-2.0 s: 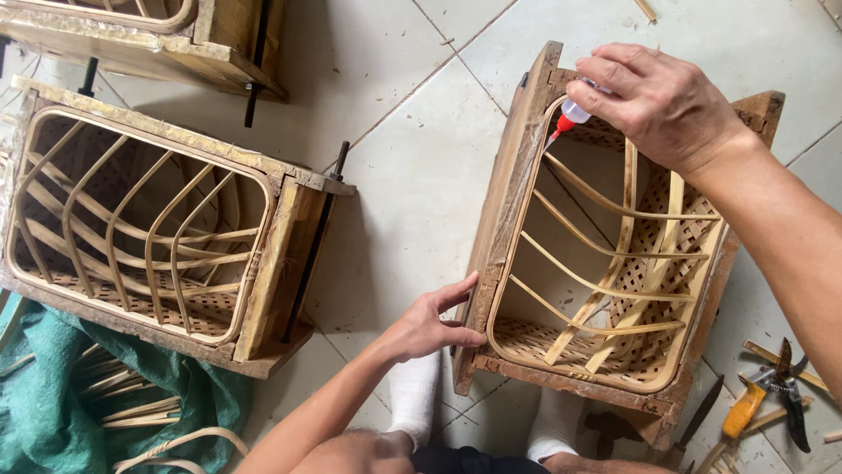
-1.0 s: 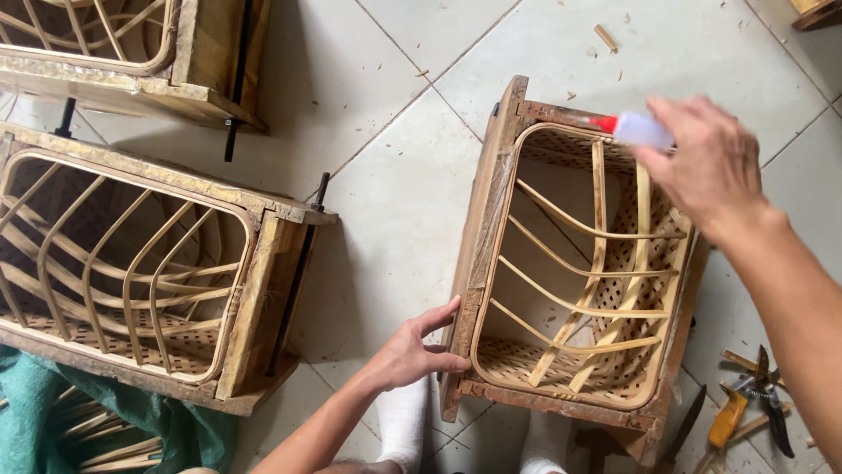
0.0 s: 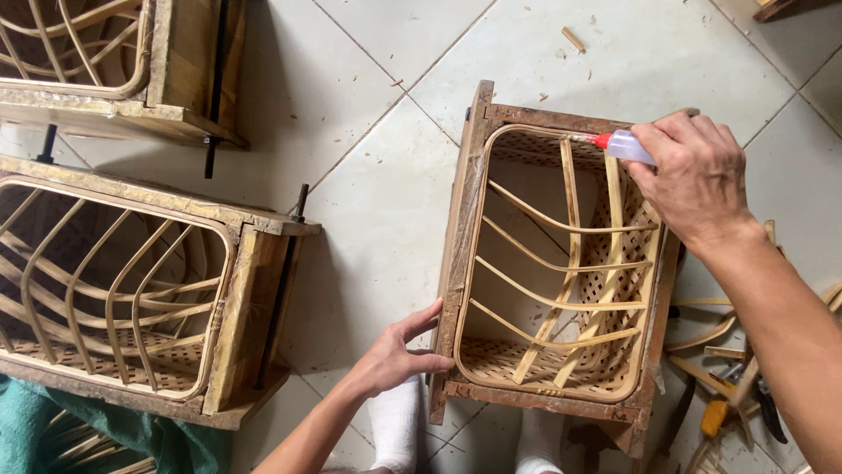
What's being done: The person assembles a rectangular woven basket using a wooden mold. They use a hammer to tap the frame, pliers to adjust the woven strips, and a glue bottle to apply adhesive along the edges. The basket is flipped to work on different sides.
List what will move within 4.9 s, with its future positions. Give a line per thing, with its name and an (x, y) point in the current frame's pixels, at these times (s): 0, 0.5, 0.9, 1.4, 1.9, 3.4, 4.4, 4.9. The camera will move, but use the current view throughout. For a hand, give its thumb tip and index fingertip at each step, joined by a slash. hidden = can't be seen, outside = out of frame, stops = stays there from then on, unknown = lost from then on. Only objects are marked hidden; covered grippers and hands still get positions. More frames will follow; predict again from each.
small glue bottle with red nozzle: (625, 146) (657, 149) (690, 152) (697, 153) (679, 268) (662, 352) (646, 424) (652, 456)
right hand: (628, 155)/(641, 142) (661, 156)/(673, 144) (684, 160)/(700, 150) (701, 159)/(716, 153) (683, 260)/(668, 262) (673, 349)/(651, 348) (654, 425)/(638, 424) (647, 468)/(650, 444)

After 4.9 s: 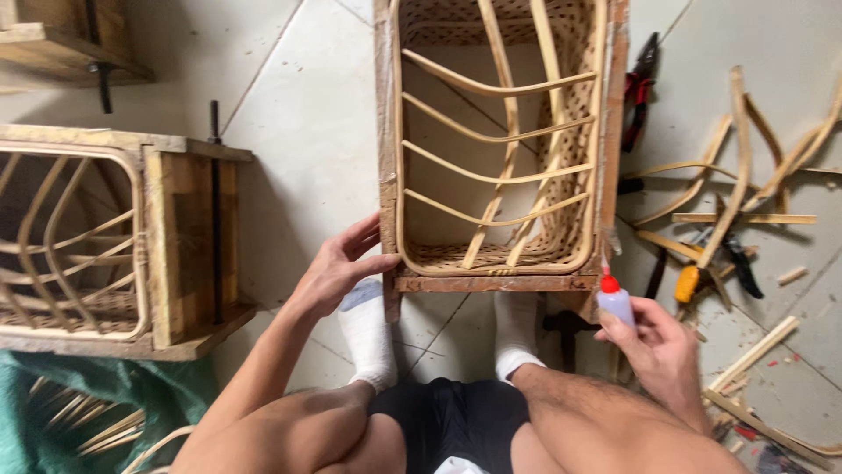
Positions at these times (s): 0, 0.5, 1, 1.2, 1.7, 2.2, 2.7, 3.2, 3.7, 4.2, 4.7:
small glue bottle with red nozzle: (614, 307) (600, 293) (587, 291) (584, 290) (558, 289) (527, 297) (500, 295) (482, 294) (429, 205) (422, 154) (434, 74)
left hand: (394, 262)/(387, 210) (392, 267)/(383, 210) (393, 267)/(383, 209) (393, 269)/(383, 210) (393, 272)/(381, 212) (391, 273)/(381, 214) (391, 274)/(380, 215) (390, 275)/(381, 214) (384, 270)/(378, 216) (384, 270)/(378, 218) (376, 259)/(376, 218)
right hand: (609, 317)/(614, 297) (606, 309)/(609, 272) (595, 309)/(596, 273) (592, 309)/(591, 273) (565, 306)/(562, 269) (535, 313)/(529, 275) (506, 312)/(502, 274) (489, 313)/(484, 272) (450, 197)/(420, 185) (443, 142)/(417, 127) (442, 68)/(424, 47)

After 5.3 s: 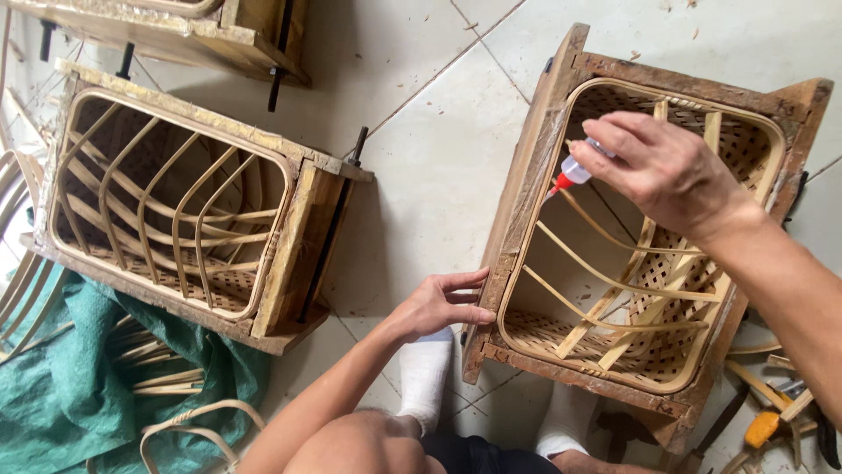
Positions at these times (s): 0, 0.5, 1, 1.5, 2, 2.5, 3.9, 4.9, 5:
small glue bottle with red nozzle: (580, 166) (623, 86) (723, 133) (724, 127) (774, 142) (794, 149) (807, 267) stops
wooden mold with woven basket: (641, 234) (641, 234) (641, 234) (641, 234) (641, 234) (641, 234) (596, 258) (742, 300) (695, 288)
left hand: (486, 317)/(488, 271) (487, 315)/(488, 269) (493, 301)/(493, 258) (495, 302)/(493, 258) (495, 300)/(495, 257) (494, 299)/(490, 256) (519, 70)/(543, 101) (473, 322)/(454, 259) (485, 351)/(478, 327)
right hand: (604, 149)/(581, 145) (655, 75)/(645, 61) (718, 154)/(742, 119) (729, 143)/(749, 114) (778, 156)/(798, 131) (801, 164)/(820, 134) (742, 191)/(710, 197) (765, 447)/(782, 418) (699, 438)/(723, 421)

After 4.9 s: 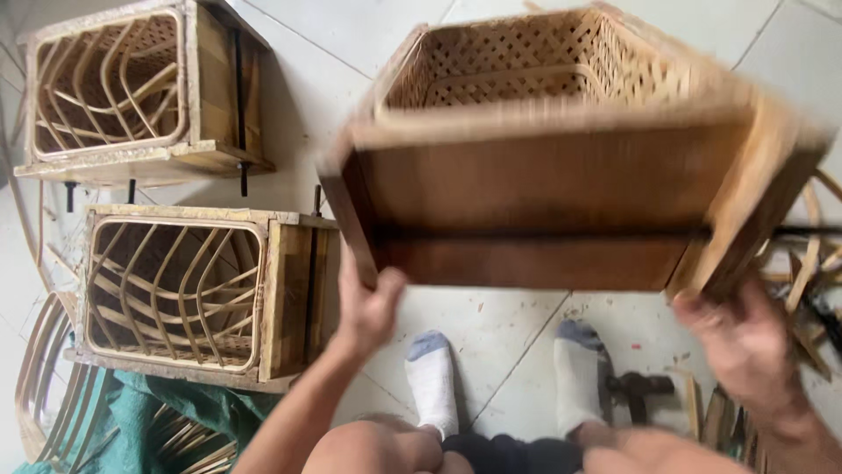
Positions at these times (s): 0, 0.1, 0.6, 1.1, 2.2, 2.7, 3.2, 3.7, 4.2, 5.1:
wooden mold with woven basket: (553, 151) (542, 170) (506, 144) (497, 160) stops
knife with long wooden handle: (717, 419) (717, 419) (717, 419) (717, 419) (649, 342) (645, 286) (671, 316) (656, 306) (505, 324) (488, 337)
left hand: (399, 267)/(374, 226) (433, 305)/(422, 287) (441, 283)/(433, 263) (481, 393)/(485, 362) (504, 286)/(499, 265) (532, 288)/(553, 248) (538, 288)/(553, 255) (530, 291)/(547, 261) (411, 260)/(408, 235) (437, 268)/(397, 229)
right hand: (691, 299)/(694, 270) (659, 329)/(671, 305) (575, 289)/(583, 275) (520, 373)/(522, 361) (615, 348)/(620, 293) (631, 294)/(605, 267) (648, 317)/(620, 272) (656, 322)/(623, 276) (481, 333)/(477, 295) (473, 342)/(465, 295)

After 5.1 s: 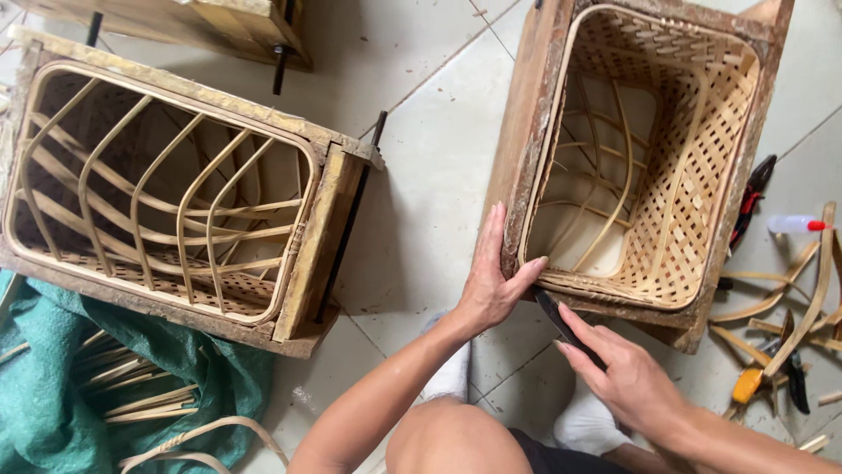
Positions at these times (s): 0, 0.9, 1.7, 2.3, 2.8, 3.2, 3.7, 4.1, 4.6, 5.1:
knife with long wooden handle: (599, 362) (640, 55) (658, 40) outside outside outside outside outside (804, 25) (812, 67)
left hand: (540, 265)/(497, 205) (542, 228)/(536, 176) (532, 210)/(499, 152) (558, 133)/(513, 70) (546, 138)/(514, 74) (544, 139)/(514, 73) (576, 131)/(545, 57) (640, 51)/(650, 10) (662, 75)/(635, 41) (677, 77)/(645, 37)
right hand: (566, 356)/(562, 302) (608, 116)/(613, 89) (649, 42)/(632, 41) outside outside outside (812, 27)/(828, 18) (788, 73)/(797, 73) (773, 50)/(777, 52) (788, 87)/(801, 86)

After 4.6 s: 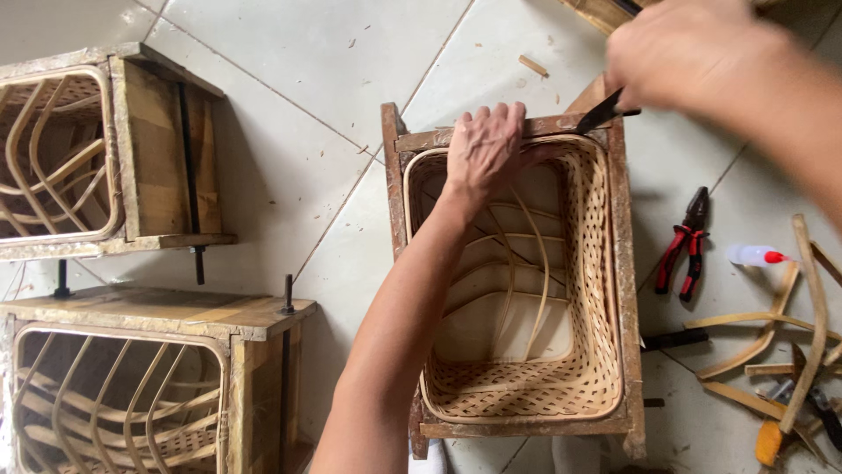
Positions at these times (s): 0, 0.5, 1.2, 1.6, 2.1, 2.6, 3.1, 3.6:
knife with long wooden handle: (645, 82) (679, 116) (720, 275) (744, 301) (739, 288) (714, 319) (768, 369) outside
left hand: (544, 149)/(507, 124) (554, 151)/(511, 121) (660, 286)/(575, 222) (635, 283)/(589, 237) (619, 273)/(592, 237) (627, 285)/(579, 239) (635, 316)/(576, 244) (652, 320)/(585, 242)
right hand: (641, 99)/(649, 97) (676, 130)/(696, 120) (654, 227)/(663, 249) (663, 252)/(682, 275) (649, 244)/(680, 275) (650, 273)/(655, 285) (714, 328)/(705, 322) (667, 463)/(665, 456)

